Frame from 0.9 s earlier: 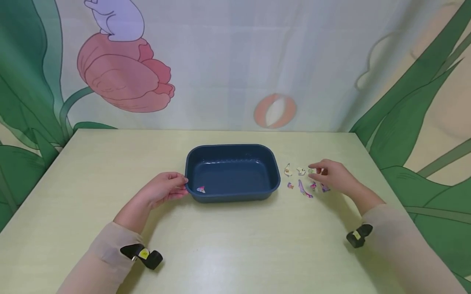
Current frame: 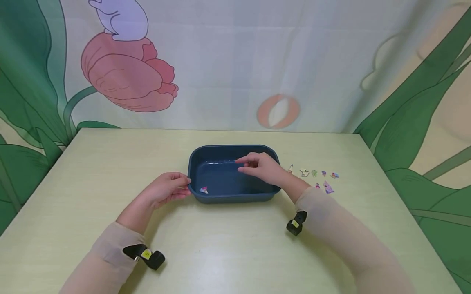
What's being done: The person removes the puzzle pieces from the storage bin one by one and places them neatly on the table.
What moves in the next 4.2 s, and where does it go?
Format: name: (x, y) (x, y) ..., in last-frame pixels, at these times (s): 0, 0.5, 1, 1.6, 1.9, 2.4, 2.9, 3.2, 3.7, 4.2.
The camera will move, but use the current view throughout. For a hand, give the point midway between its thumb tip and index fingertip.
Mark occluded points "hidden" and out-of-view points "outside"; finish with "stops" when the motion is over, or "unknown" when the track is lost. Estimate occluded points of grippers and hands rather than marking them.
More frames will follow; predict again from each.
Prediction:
small pink and blue puzzle piece: (204, 189) (204, 189) (203, 189) (208, 181) (220, 175) (248, 170) (265, 168) (275, 170) (304, 175) (333, 180)
right hand: (238, 166) (212, 175) (208, 187) (211, 181) (222, 176) (247, 170) (264, 169) (273, 171) (300, 176) (326, 179)

